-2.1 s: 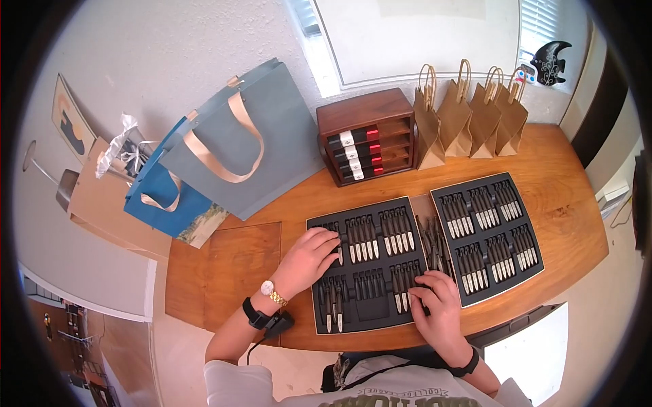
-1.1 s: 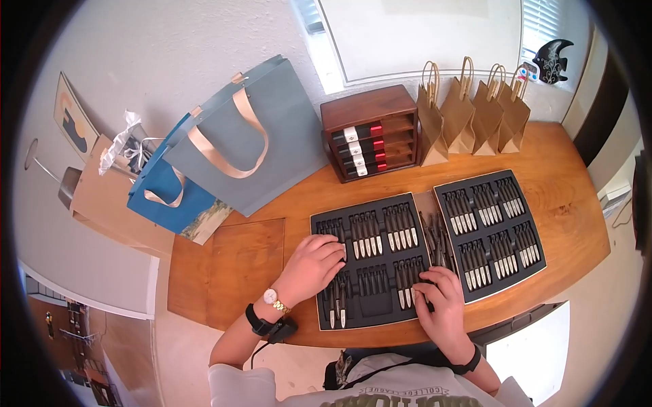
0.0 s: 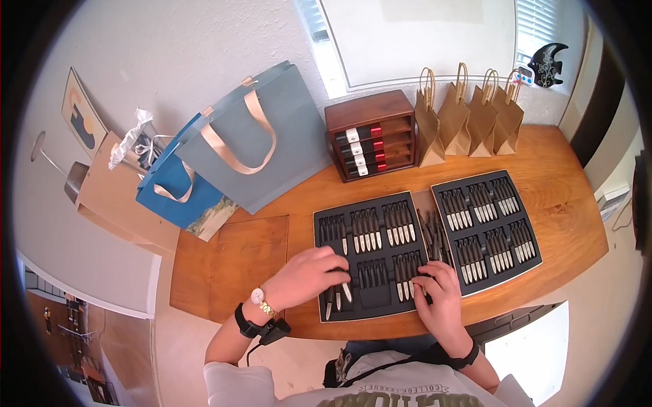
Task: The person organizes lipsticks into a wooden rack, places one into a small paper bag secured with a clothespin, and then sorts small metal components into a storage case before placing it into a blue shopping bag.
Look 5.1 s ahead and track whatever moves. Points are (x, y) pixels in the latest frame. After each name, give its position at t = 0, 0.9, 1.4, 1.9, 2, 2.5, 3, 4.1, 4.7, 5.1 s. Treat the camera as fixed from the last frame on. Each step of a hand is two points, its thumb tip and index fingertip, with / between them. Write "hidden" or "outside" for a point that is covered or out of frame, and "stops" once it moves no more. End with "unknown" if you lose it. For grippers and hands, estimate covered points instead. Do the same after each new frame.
dark metal piece with silver tip: (344, 286) (339, 239) stops
dark metal piece with silver tip: (337, 295) (337, 295) (337, 295) (337, 295) (337, 295) (335, 297) (340, 294) (332, 239) stops
left hand: (333, 281)/(343, 278) (334, 241)/(338, 231) (339, 248)/(338, 231) (336, 254)/(336, 238) (334, 279)/(339, 269) (331, 290)/(336, 290) (329, 287)/(339, 287) (325, 241)/(327, 233) (324, 240)/(333, 234) (325, 242)/(335, 232)

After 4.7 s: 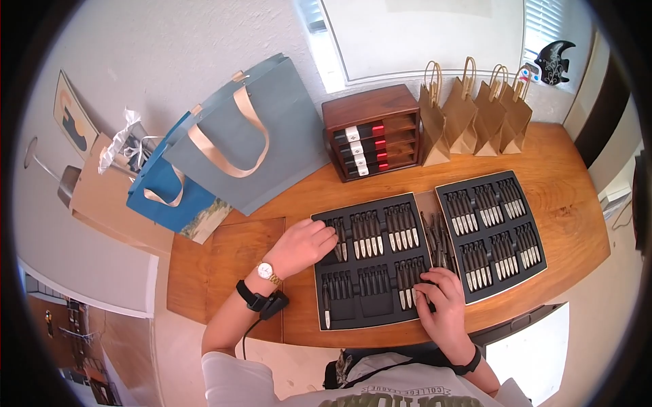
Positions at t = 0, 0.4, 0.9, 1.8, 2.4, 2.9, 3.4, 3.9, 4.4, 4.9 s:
dark metal piece with silver tip: (326, 308) (326, 308) (326, 308) (326, 308) (323, 312) (326, 245) stops
left hand: (323, 245)/(332, 239) (323, 247)/(334, 237) (333, 254)/(331, 239) (333, 261)/(331, 243) (317, 313)/(328, 308) (320, 247)/(331, 241) (325, 256)/(327, 243) (326, 261)/(324, 243) (327, 260)/(325, 244) (400, 250)/(411, 239)

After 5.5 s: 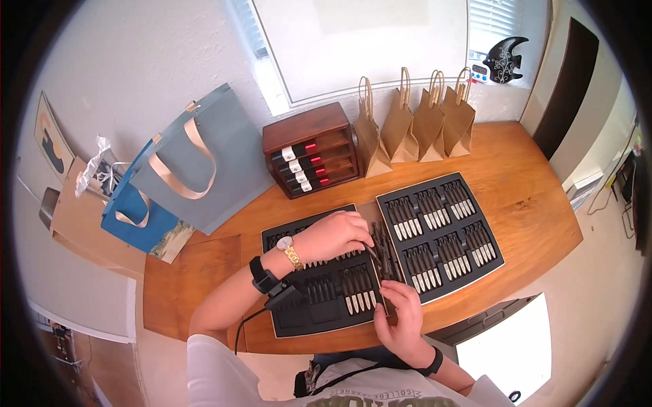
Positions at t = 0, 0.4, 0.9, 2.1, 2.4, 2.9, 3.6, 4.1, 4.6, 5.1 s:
dark metal piece with silver tip: (373, 254) (332, 255) (270, 255) stops
dark metal piece with silver tip: hidden hidden hidden hidden hidden hidden (383, 278) (363, 285) (330, 292) (328, 294)
left hand: (362, 253)/(368, 246) (326, 244)/(330, 242) (265, 244)/(268, 242) (269, 265)/(271, 255) (272, 270)/(268, 254) (272, 267)/(268, 257) (279, 288)/(276, 277) (292, 308)/(291, 298) (308, 307)/(308, 296) (315, 299)/(319, 285)
right hand: (379, 305)/(383, 289) (377, 303)/(375, 288) (374, 300)/(368, 291) unknown

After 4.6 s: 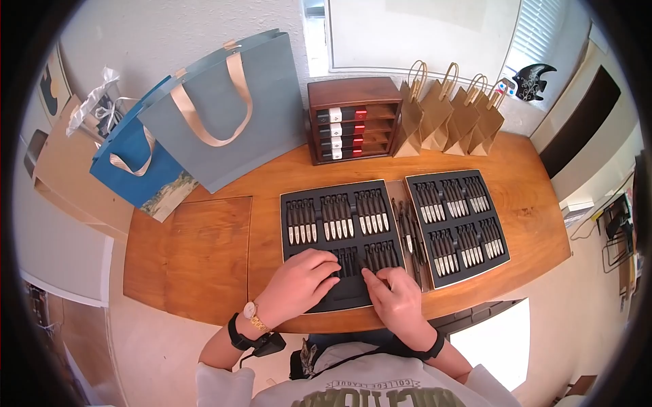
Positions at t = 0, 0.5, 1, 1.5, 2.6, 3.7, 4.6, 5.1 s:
dark metal piece with silver tip: hidden hidden hidden hidden (436, 258) (353, 271) stops
left hand: (335, 282)/(336, 269) (343, 274)/(350, 259) (350, 272)/(356, 264) (352, 279)/(355, 269) (356, 290)/(362, 275) (338, 281)/(348, 266) (338, 292)/(345, 281) (344, 297)/(349, 284)
right hand: (373, 285)/(368, 271) (363, 288)/(365, 278) (362, 290)/(364, 281) (367, 298)/(364, 288) (431, 256)/(435, 253) (358, 297)/(358, 289) (418, 272)/(423, 263) (421, 279)/(429, 279)

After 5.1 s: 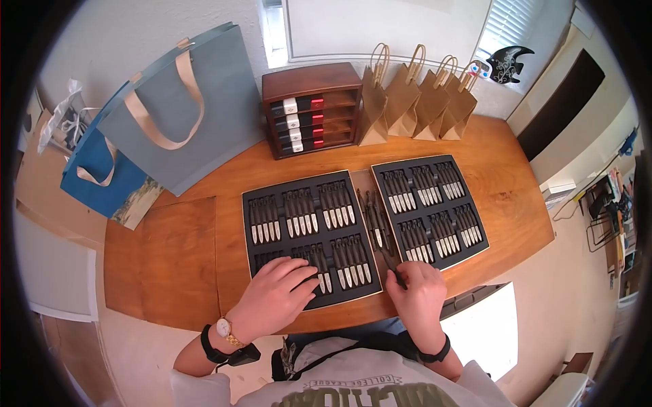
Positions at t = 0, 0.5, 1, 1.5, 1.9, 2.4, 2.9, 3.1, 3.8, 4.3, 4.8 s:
dark metal piece with silver tip: (392, 269) (313, 273) (302, 267) (302, 276) stops
dark metal piece with silver tip: hidden hidden hidden hidden hidden (389, 247) (390, 244) (398, 243) (364, 265) (350, 269) (307, 274)
left hand: (310, 296)/(314, 283) (292, 282)/(292, 268) (302, 279)/(306, 261) (306, 289)/(308, 271) (314, 295)/(313, 272) (313, 294)/(312, 268) (298, 301)/(314, 289) (296, 304)/(313, 291) (310, 303)/(323, 285) (310, 285)/(316, 268) (284, 281)/(286, 270)
right hand: (393, 274)/(401, 273) (337, 286)/(327, 271) (323, 290)/(315, 269) (348, 295)/(336, 282) (397, 271)/(391, 259) (390, 253)/(394, 239) (392, 249)/(395, 247) (400, 247)/(406, 245) (376, 275)/(379, 272) (363, 282)/(365, 279) (323, 298)/(320, 290)

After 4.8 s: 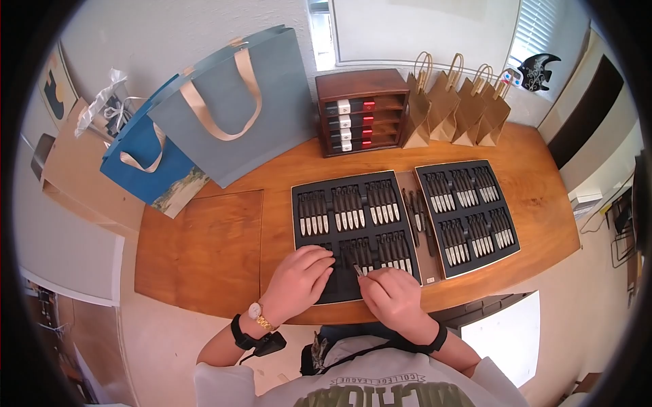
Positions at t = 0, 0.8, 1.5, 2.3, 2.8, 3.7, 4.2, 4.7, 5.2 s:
dark metal piece with silver tip: hidden hidden hidden (417, 228) (352, 264) (346, 270) (346, 273) (357, 268) (357, 268)
left hand: (331, 271)/(334, 260) (340, 268)/(347, 254) (338, 272)/(350, 260) (344, 287)/(349, 276) (335, 273)/(338, 263) (335, 274)/(345, 264) (337, 278)/(347, 268) (308, 262)/(302, 238) (321, 268)/(312, 239)
right hand: (368, 288)/(366, 279) (363, 293)/(359, 280) (364, 296)/(359, 286) (419, 244)/(423, 243) (361, 280)/(367, 284) (361, 294)/(352, 278) (367, 292)/(361, 279) (431, 254)/(438, 236) (451, 254)/(455, 255)

